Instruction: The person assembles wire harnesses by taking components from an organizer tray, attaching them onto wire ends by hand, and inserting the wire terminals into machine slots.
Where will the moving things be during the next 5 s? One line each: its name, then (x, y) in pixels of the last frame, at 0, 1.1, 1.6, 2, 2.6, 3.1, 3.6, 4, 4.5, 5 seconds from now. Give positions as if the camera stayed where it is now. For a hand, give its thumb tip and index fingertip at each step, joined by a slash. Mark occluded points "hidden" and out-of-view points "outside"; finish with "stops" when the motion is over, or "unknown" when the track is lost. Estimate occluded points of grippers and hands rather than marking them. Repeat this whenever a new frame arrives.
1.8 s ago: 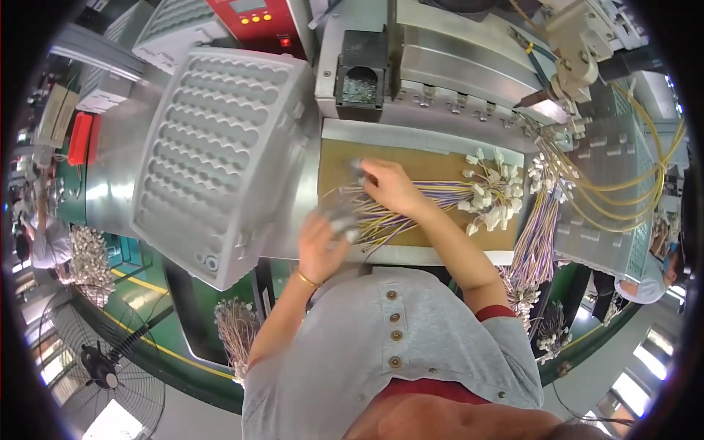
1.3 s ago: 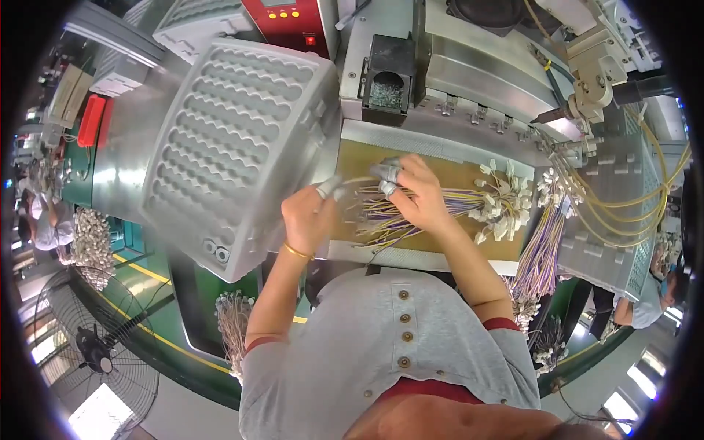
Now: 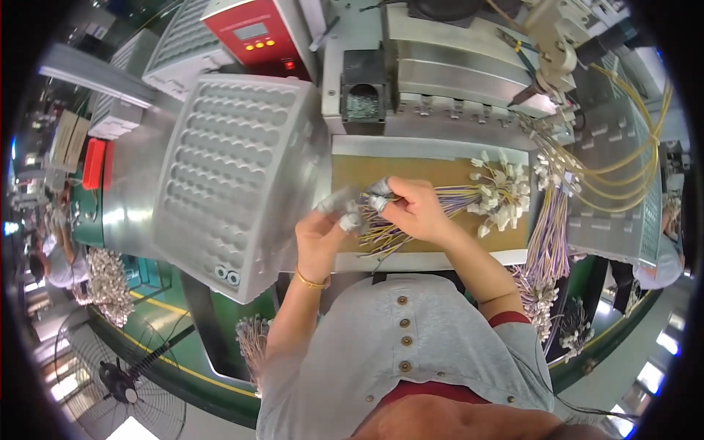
small round metal component: (352, 207) (418, 157) (430, 113) stops
small round metal component: (221, 272) (221, 272) (221, 272) (221, 272) (218, 273) (382, 198) (408, 198) (404, 192) (462, 128) (460, 112)
purple and yellow wire harness: (401, 199) (443, 173) (434, 150) (429, 161) stops
purple and yellow wire harness: hidden hidden hidden hidden (424, 197) (434, 201) (437, 201) (436, 198) (460, 166) (447, 159)
left hand: (351, 218)/(348, 193) (366, 191)/(372, 163) (346, 192)/(352, 175) (354, 201)/(354, 196) (220, 273)/(207, 264) (377, 209)/(372, 182) (392, 210)/(390, 184) (381, 190)/(388, 172) (350, 186)/(350, 170) (351, 197)/(352, 196)
right hand: (381, 201)/(377, 194) (417, 163)/(414, 165) (434, 120)/(429, 125) (415, 176)/(420, 168) (400, 199)/(398, 193) (402, 199)/(406, 197) (409, 205)/(415, 201) (405, 193)/(406, 190) (463, 137)/(461, 141) (472, 154)/(477, 171)

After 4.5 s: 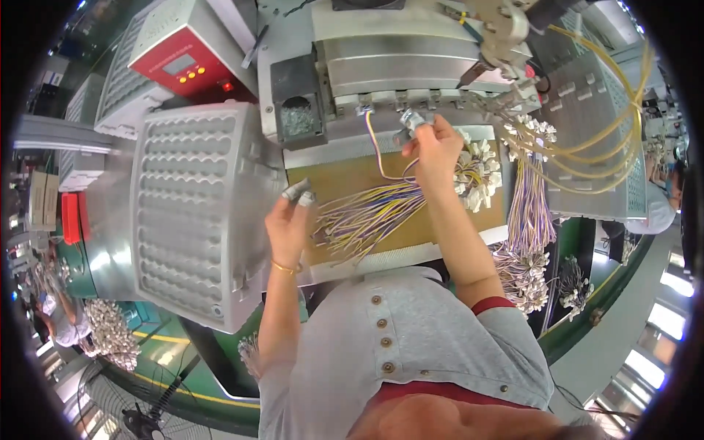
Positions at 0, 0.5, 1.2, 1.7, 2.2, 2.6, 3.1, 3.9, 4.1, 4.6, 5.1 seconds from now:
translucent plastic organizer tray: (189, 209) (189, 209) (189, 209) (189, 209) (189, 209) (189, 209) (189, 209) (189, 209) (189, 209) (189, 209) (104, 192)
small round metal component: (410, 119) (405, 104) stops
small round metal component: (217, 311) (217, 311) (217, 311) (203, 293) (352, 208) (372, 206) (412, 163) (440, 112) (440, 102) stops
purple and yellow wire harness: (416, 159) (400, 153) stops
purple and yellow wire harness: hidden hidden (391, 202) (390, 197) (403, 202) (403, 202) (438, 176) (418, 155) (427, 150) stops
left hand: (308, 199)/(305, 182) (313, 207)/(314, 206) (249, 255)/(237, 241) (220, 290)/(204, 282) (348, 217)/(340, 188) (354, 212)/(352, 191) (371, 198)/(363, 168) (338, 217)/(341, 204) (331, 224)/(332, 209) (264, 244)/(246, 223) (150, 280)/(128, 275)
right hand: (417, 125)/(415, 130) (429, 142)/(438, 158) (372, 212)/(366, 207) (366, 200)/(363, 194) (370, 206)/(372, 202) (373, 213)/(376, 206) (407, 166)/(404, 162) (447, 125)/(442, 131) (386, 193)/(379, 181) (368, 211)/(365, 205) (374, 204)/(377, 203)

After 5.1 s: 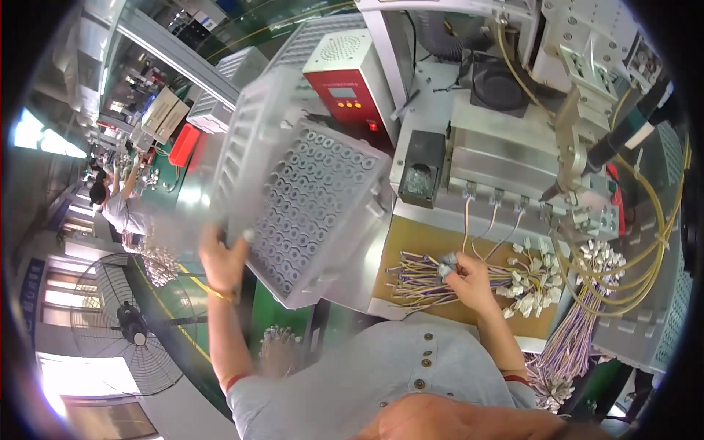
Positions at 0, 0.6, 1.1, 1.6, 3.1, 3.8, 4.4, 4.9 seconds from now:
translucent plastic organizer tray: (248, 154) (302, 48) (298, 55) stops
small round metal component: hidden hidden (299, 133) (406, 238) (467, 258) (508, 257) (530, 233) (545, 215)
purple and yellow wire harness: (464, 273) (452, 264) (456, 259) (463, 261) hidden (523, 271) (527, 251) (530, 247)
left hand: (246, 233)/(230, 219) (313, 83)/(309, 77) (316, 138)/(308, 137) (405, 248)/(408, 224) (453, 256)/(466, 251) (471, 264)/(485, 257) (434, 271)/(436, 269) (394, 253)/(396, 241)
right hand: (444, 271)/(447, 270) (445, 266)/(446, 265) (447, 262)/(451, 261) (441, 256)/(443, 255) (588, 250)/(594, 242) (490, 264)/(492, 260) (542, 226)/(535, 231) (549, 223)/(541, 229)

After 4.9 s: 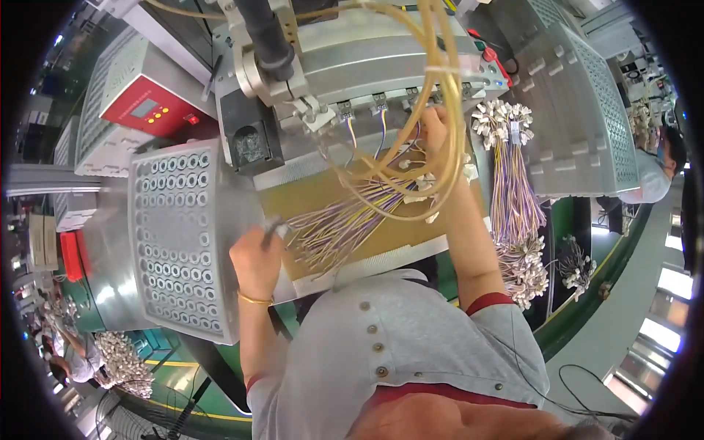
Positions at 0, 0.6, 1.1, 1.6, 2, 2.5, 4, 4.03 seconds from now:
small round metal component: hidden hidden (147, 174) (281, 225) (308, 229) (326, 223) (439, 98) (439, 98)
purple and yellow wire harness: hidden hidden (355, 222) (347, 209) (356, 219) (359, 218) (442, 129) (442, 129)
left hand: (280, 232)/(274, 219) (284, 239)/(280, 220) (151, 171)/(139, 172) (288, 231)/(280, 208) (311, 238)/(301, 207) (319, 232)/(317, 212) (289, 215)/(287, 213) (288, 214)/(285, 213)
right hand: (426, 110)/(420, 120) (355, 216)/(355, 203) (344, 229)/(331, 222) (322, 215)/(325, 211) (334, 229)/(336, 220) (336, 235)/(339, 225) (427, 165)/(427, 159) (404, 179)/(403, 170)

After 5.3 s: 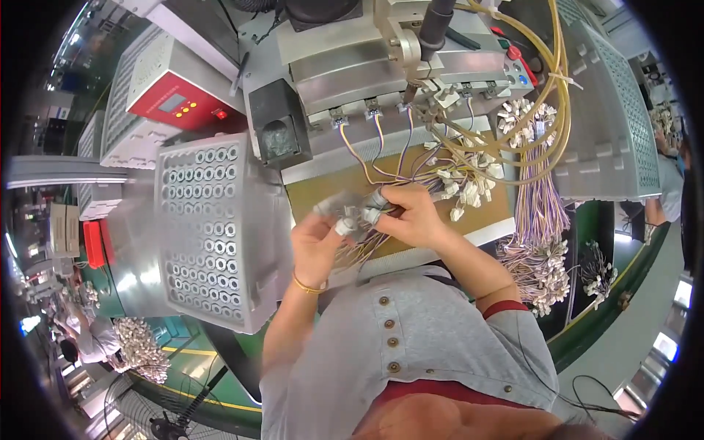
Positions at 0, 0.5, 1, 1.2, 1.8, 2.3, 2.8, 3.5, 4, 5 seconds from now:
small round metal component: (351, 212) (374, 217) (407, 203) (502, 138) (489, 101) hidden hidden hidden hidden hidden
small round metal component: hidden hidden hidden hidden hidden hidden hidden (191, 164) (323, 208) (337, 206)
purple and yellow wire harness: (396, 209) (405, 212) (436, 200) (489, 163) (478, 135) hidden hidden hidden hidden hidden
purple and yellow wire harness: hidden hidden hidden hidden hidden hidden (355, 202) (363, 195) (371, 198) (374, 205)
left hand: (349, 222)/(343, 195) (367, 227)/(361, 200) (394, 205)/(401, 184) (386, 246)/(411, 235) (294, 331)/(316, 355) (286, 280)/(312, 277) (308, 220)/(305, 204) (206, 168)/(201, 157) (326, 220)/(316, 193) (330, 216)/(328, 198)
right hand: (373, 220)/(380, 211) (386, 225)/(401, 212) (412, 200)/(410, 191) (489, 141)/(483, 137) (499, 107)/(491, 107) (350, 183)/(349, 173) (339, 210)/(334, 200) (344, 201)/(345, 196) (344, 204)/(348, 202) (348, 215)/(356, 207)

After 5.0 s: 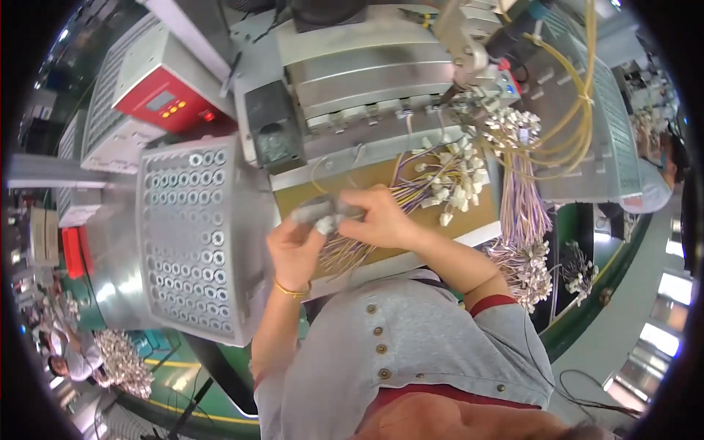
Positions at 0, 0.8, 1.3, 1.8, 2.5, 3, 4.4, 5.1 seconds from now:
small round metal component: (336, 213) (350, 135) (340, 127) stops
small round metal component: hidden hidden hidden hidden (321, 213) (367, 210) (376, 123) (376, 120)
purple and yellow wire harness: (368, 212) (353, 180) (357, 170) stops
purple and yellow wire harness: hidden hidden hidden (375, 209) (379, 206) (397, 206) (385, 167) (387, 166)
left hand: (325, 224)/(323, 205) (288, 218)/(286, 202) (306, 231)/(307, 216) (229, 184)/(212, 176) (313, 223)/(304, 199) (354, 224)/(349, 198) (325, 223)/(328, 210) (200, 169)/(190, 163)
right hand: (345, 222)/(352, 214) (360, 142)/(365, 148) (358, 190)/(353, 176) (358, 214)/(362, 209) (357, 211)/(356, 204) (373, 211)/(374, 203) (387, 130)/(386, 139) (361, 210)/(364, 206)

